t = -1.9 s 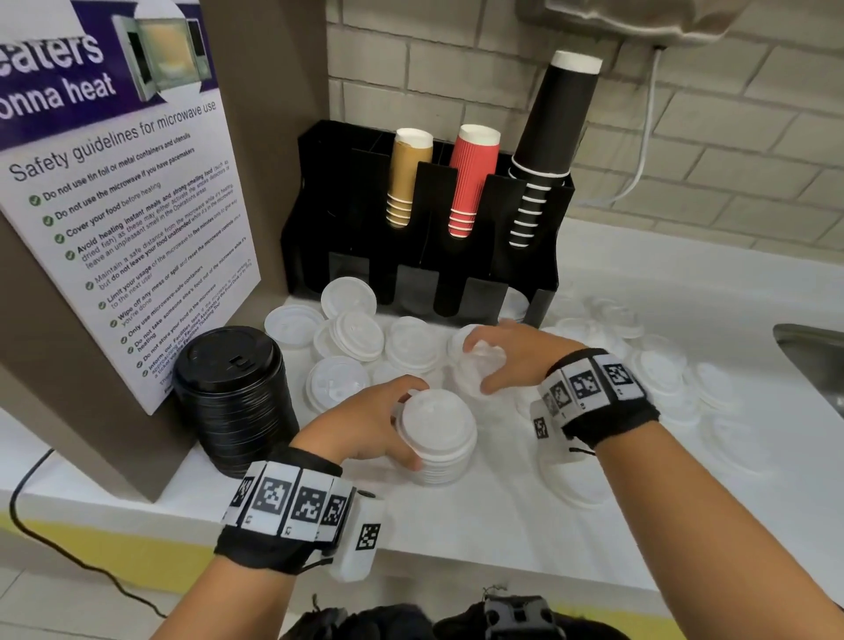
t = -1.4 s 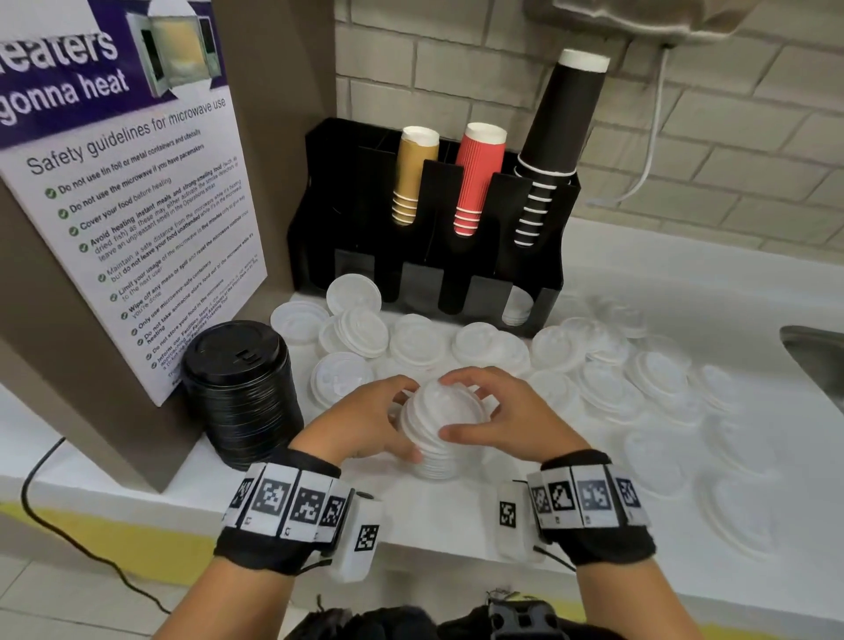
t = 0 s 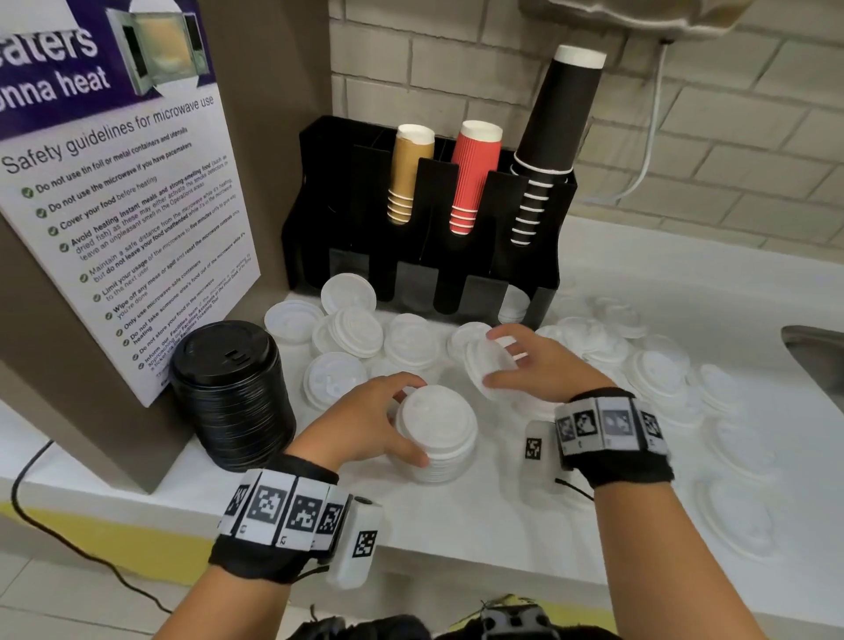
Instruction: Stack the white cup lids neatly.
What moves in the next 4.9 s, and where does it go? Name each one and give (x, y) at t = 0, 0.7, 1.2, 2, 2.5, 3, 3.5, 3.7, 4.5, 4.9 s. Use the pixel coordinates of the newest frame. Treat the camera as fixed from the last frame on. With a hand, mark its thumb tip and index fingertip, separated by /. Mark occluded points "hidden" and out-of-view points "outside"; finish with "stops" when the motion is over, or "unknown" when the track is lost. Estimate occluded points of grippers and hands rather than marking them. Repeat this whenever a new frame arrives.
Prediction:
white cup lid: (489, 366) (450, 417) (444, 416) (465, 414) (465, 414) (465, 414) (465, 414) hidden hidden hidden
white cup lid: (502, 356) (502, 356) (502, 356) (502, 356) (498, 358) (493, 346) (514, 360) (484, 383) (469, 391) (472, 391)
left hand: (426, 463)/(431, 389) (426, 472)/(428, 387) (432, 465)/(428, 376) (439, 466)/(434, 381) (443, 460)/(446, 386) (445, 457)/(448, 385) (455, 437)/(449, 364) (455, 432)/(452, 372) (456, 428)/(451, 375) (461, 411)/(443, 368)
right hand: (481, 382)/(482, 338) (434, 443)/(436, 384) (426, 445)/(423, 390) (490, 376)/(498, 326) (489, 379)/(500, 333) (490, 359)/(493, 324) (506, 362)/(516, 334) (473, 394)/(484, 364) (447, 408)/(448, 372) (463, 426)/(468, 361)

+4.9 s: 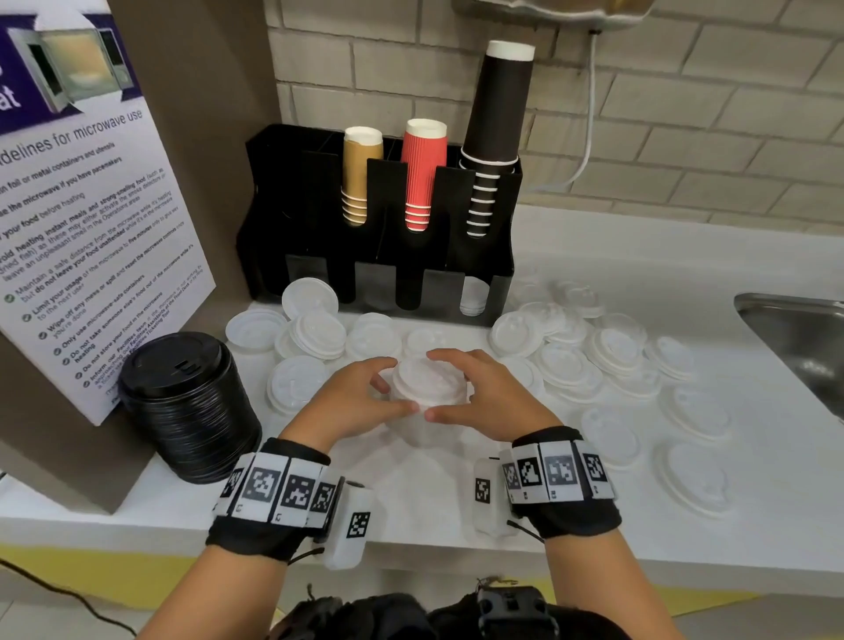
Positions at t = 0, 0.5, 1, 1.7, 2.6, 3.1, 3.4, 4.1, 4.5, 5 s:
white cup lid: hidden hidden hidden (515, 393) (426, 382) (429, 377) (429, 377) (429, 377) hidden hidden
small white cup lid: (522, 376) (522, 376) (522, 376) (522, 376) (522, 376) (502, 381) (493, 351) (465, 336) stops
white cup lid: hidden hidden hidden hidden hidden hidden hidden (506, 351) (438, 367) (430, 375)
left hand: (422, 402)/(404, 361) (396, 383)/(406, 366) (395, 374)/(391, 351) (414, 397)/(400, 350) (412, 414)/(402, 362) (413, 401)/(397, 356) (411, 399)/(393, 357) (412, 394)/(396, 352) (408, 404)/(401, 357) (406, 406)/(400, 360)
right hand: (423, 415)/(426, 352) (430, 421)/(433, 350) (470, 363)/(472, 329) (516, 430)/(493, 365) (418, 418)/(410, 351) (510, 408)/(491, 356) (495, 384)/(482, 329) (508, 375)/(498, 322) (438, 387)/(438, 337) (423, 400)/(416, 360)

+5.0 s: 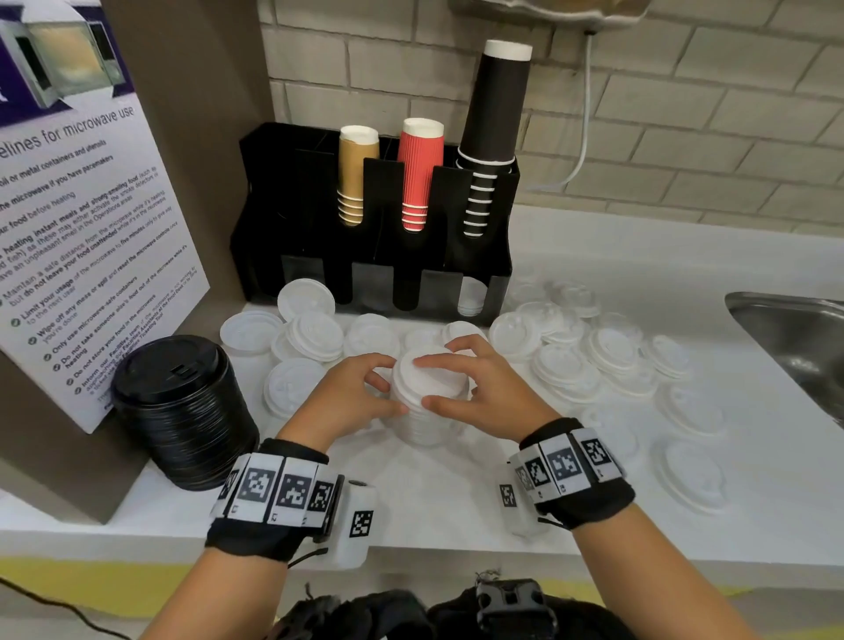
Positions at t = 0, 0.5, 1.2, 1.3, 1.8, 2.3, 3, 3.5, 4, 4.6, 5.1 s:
white cup lid: (612, 433) (612, 433) (557, 402) (523, 375) (444, 370) (435, 375) (441, 373) (441, 373) hidden hidden hidden
white cup lid: (691, 475) (691, 475) (691, 475) (691, 475) (691, 475) (691, 475) (669, 471) (541, 366) (446, 372) stops
left hand: (406, 408)/(399, 361) (411, 417)/(400, 362) (434, 401)/(415, 336) (433, 399)/(419, 334) (429, 416)/(413, 351) (433, 420)/(415, 349) (443, 409)/(423, 340) (441, 414)/(420, 345) (441, 418)/(420, 358) (444, 416)/(432, 345) (442, 417)/(429, 345)
right hand: (424, 402)/(416, 361) (430, 396)/(422, 356) (543, 421)/(550, 374) (508, 389)/(515, 343) (424, 383)/(434, 337) (412, 395)/(420, 346) (654, 464)/(688, 437) (522, 366)/(533, 333) (427, 393)/(449, 340) (435, 390)/(449, 339) (538, 378)/(564, 349)

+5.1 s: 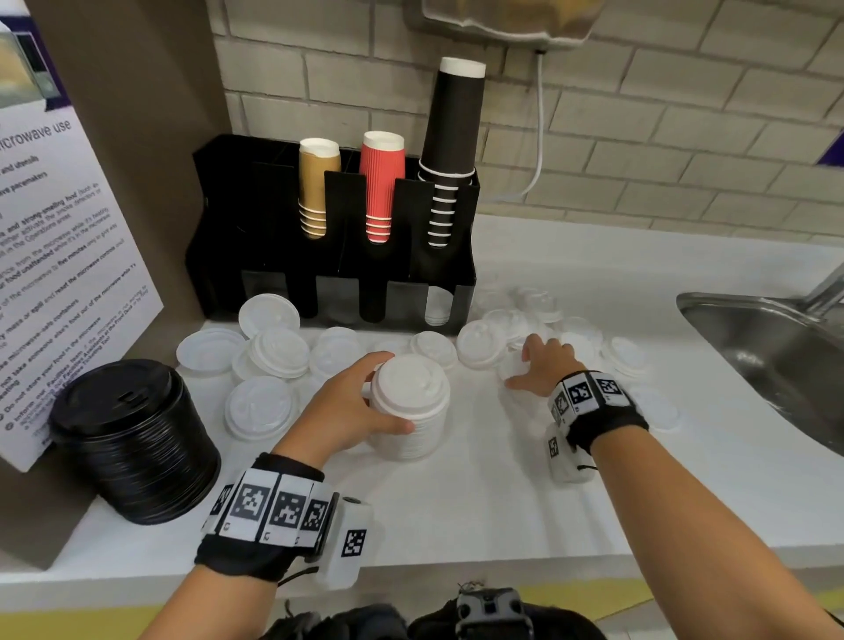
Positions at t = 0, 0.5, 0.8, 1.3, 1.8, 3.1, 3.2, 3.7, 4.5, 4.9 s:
small white cup lid: (518, 369) (479, 398) stops
white cup lid: (532, 381) (528, 378) (527, 376) (423, 370) (416, 379) (415, 378) (415, 378) (415, 378) hidden hidden
white cup lid: hidden hidden hidden hidden hidden (480, 347) (478, 346) (475, 351) (423, 373) (424, 373)
left hand: (411, 429)/(396, 357) (407, 429)/(396, 362) (409, 428)/(396, 358) (410, 431)/(391, 362) (417, 428)/(401, 368) (421, 422)/(410, 356) (420, 422)/(410, 356) (420, 422)/(410, 354) (424, 424)/(391, 336) (430, 422)/(415, 355)
right hand: (506, 384)/(529, 354) (519, 405)/(530, 356) (519, 390)/(531, 354) (413, 388)/(420, 351) (399, 406)/(403, 369) (509, 350)/(511, 338) (481, 358)/(483, 341) (472, 360)/(488, 341) (409, 397)/(413, 350) (405, 397)/(403, 353)

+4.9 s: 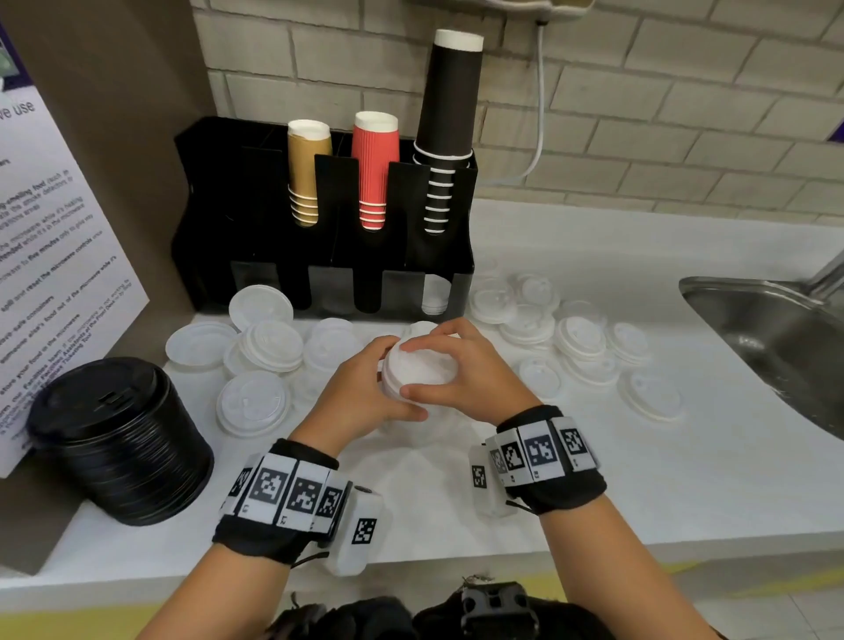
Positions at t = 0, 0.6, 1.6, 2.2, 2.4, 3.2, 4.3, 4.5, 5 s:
white cup lid: (653, 395) (646, 387) (444, 349) (427, 359) (426, 359) (424, 360) hidden hidden hidden
white cup lid: (593, 368) (593, 368) (593, 368) (593, 368) (593, 368) (587, 364) (444, 352) (431, 359) (427, 358)
right hand: (401, 391)/(399, 345) (614, 375)/(651, 374) (442, 375)/(446, 338) (422, 376)/(410, 350) (416, 383)/(408, 349) (574, 353)/(608, 334) (442, 371)/(448, 329) (426, 377)/(429, 338) (414, 379)/(415, 344)

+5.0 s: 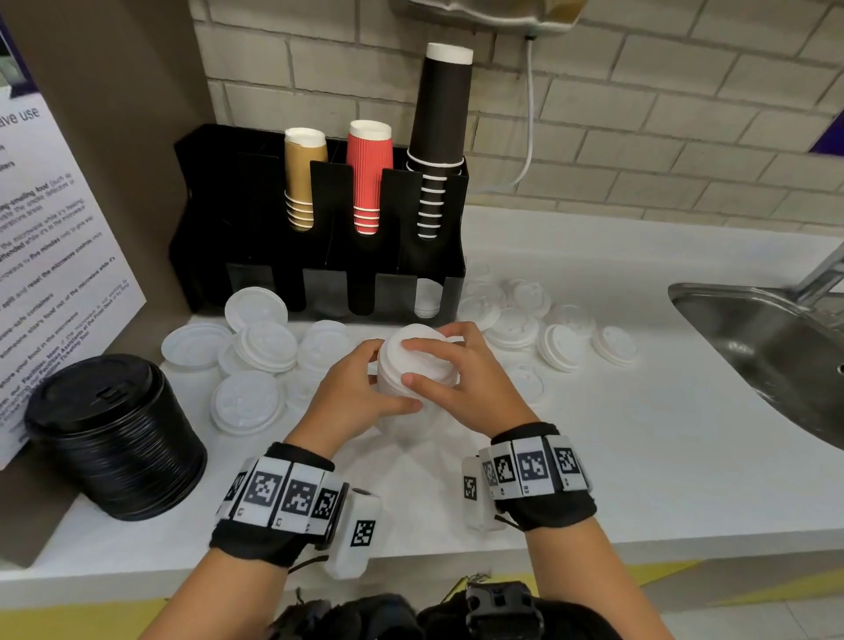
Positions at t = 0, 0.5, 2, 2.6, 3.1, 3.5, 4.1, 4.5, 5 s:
white cup lid: (513, 333) (507, 331) (419, 353) (418, 355) (418, 355) (418, 355) hidden hidden hidden
white cup lid: hidden hidden (521, 333) (521, 333) (521, 334) (518, 321) (423, 348) (413, 352) (416, 349)
left hand: (424, 404)/(398, 344) (421, 402)/(398, 335) (428, 399)/(404, 342) (434, 394)/(409, 328) (427, 393)/(407, 330) (428, 394)/(407, 331) (428, 396)/(402, 332) (428, 397)/(401, 339) (432, 398)/(406, 323)
right hand: (404, 378)/(406, 344) (485, 318)/(505, 301) (398, 369)/(412, 333) (453, 316)/(465, 298) (499, 348)/(526, 333) (503, 314)/(526, 296) (419, 349)/(425, 320) (397, 369)/(411, 319) (400, 372)/(411, 311)

